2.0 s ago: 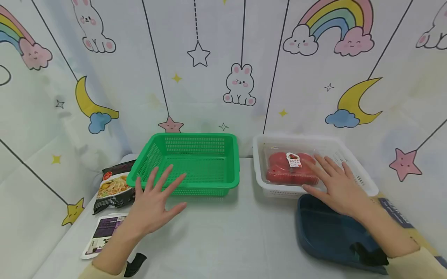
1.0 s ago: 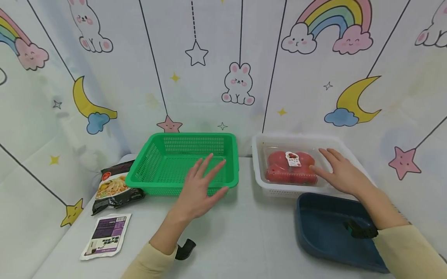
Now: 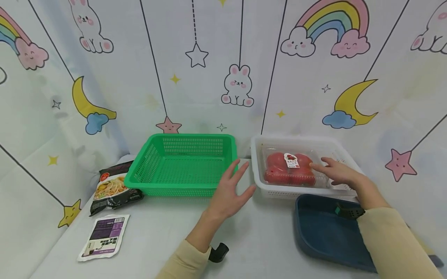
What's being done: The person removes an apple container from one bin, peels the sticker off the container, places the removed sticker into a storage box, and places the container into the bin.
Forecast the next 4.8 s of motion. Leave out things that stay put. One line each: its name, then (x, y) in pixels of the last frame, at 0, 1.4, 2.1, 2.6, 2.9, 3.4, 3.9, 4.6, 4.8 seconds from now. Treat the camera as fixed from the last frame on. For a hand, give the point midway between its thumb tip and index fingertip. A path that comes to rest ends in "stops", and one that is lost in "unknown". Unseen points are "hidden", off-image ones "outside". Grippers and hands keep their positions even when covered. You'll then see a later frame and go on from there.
clear plastic clamshell container of red fruit: (292, 167) (292, 167) (292, 167) (292, 166) (293, 166) (294, 165) (295, 163) (300, 151) (301, 147)
white and red fruit label sticker: (291, 160) (291, 160) (291, 160) (292, 160) (291, 160) (291, 158) (291, 153) (298, 141) (300, 136)
left hand: (253, 174) (265, 181) stops
right hand: (320, 164) (323, 169) (323, 169) (323, 168) (323, 165) (320, 160) (321, 158) (331, 149) (334, 147)

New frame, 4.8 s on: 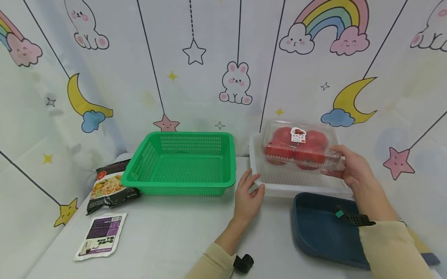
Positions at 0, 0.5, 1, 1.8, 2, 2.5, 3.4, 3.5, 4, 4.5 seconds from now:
clear plastic clamshell container of red fruit: (300, 146) (296, 145) (283, 155) (259, 173) (256, 181) (252, 202) (247, 221) (247, 223) (245, 224) (242, 229)
white and red fruit label sticker: (298, 135) (296, 135) (283, 145) (259, 163) (256, 169) (251, 189) (246, 210) (247, 212) (245, 214) (242, 218)
left hand: (264, 181) (260, 178) (243, 178) (210, 178) (208, 184) (201, 200) (202, 215) (202, 217) (203, 220) (200, 225)

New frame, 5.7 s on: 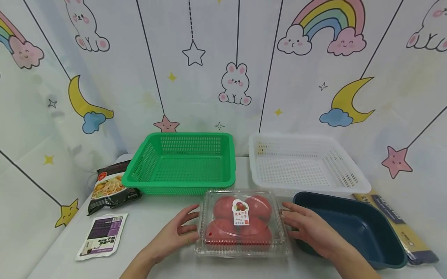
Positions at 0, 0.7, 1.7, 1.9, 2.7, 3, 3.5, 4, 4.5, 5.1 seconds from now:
right hand: (284, 208) (271, 196) (241, 206) (240, 207) (238, 205) (238, 204) (238, 204) (239, 204) (240, 203) (246, 203)

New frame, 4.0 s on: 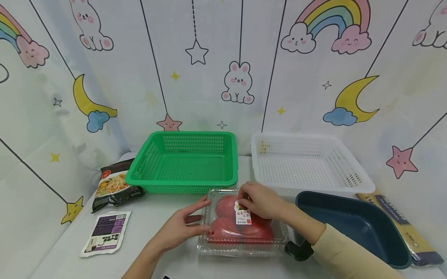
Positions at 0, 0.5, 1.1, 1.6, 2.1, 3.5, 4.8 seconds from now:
white and red fruit label sticker: (243, 213) (243, 213) (244, 212) (246, 213) (258, 205) (301, 202) (313, 230)
right hand: (241, 203) (242, 202) (248, 202) (251, 205) (263, 195) (306, 192) (315, 222)

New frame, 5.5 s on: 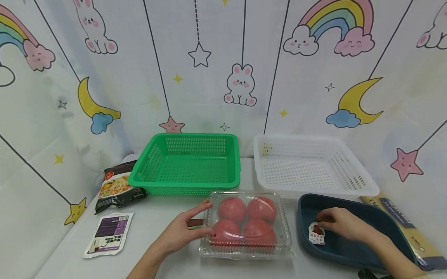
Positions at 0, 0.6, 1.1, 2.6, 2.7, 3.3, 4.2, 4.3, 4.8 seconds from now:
right hand: (319, 224) (320, 212) (292, 207) (272, 207) (273, 209) (271, 215) (274, 217) (275, 216) (285, 205)

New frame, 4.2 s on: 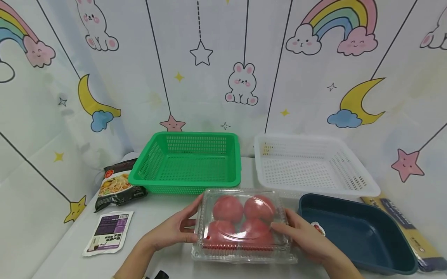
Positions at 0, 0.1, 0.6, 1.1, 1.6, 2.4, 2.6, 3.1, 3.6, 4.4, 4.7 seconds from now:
clear plastic clamshell container of red fruit: (242, 225) (243, 225) (244, 216) (239, 216) (237, 219) (243, 207) (243, 202) (231, 181) (216, 161) (196, 154) (195, 158)
left hand: (203, 215) (203, 214) (199, 208) (197, 205) (196, 203) (193, 195) (193, 195) (183, 191) (175, 185) stops
right hand: (275, 216) (276, 215) (286, 205) (279, 207) (275, 211) (283, 205) (284, 200) (269, 179) (248, 159) (222, 151) (218, 153)

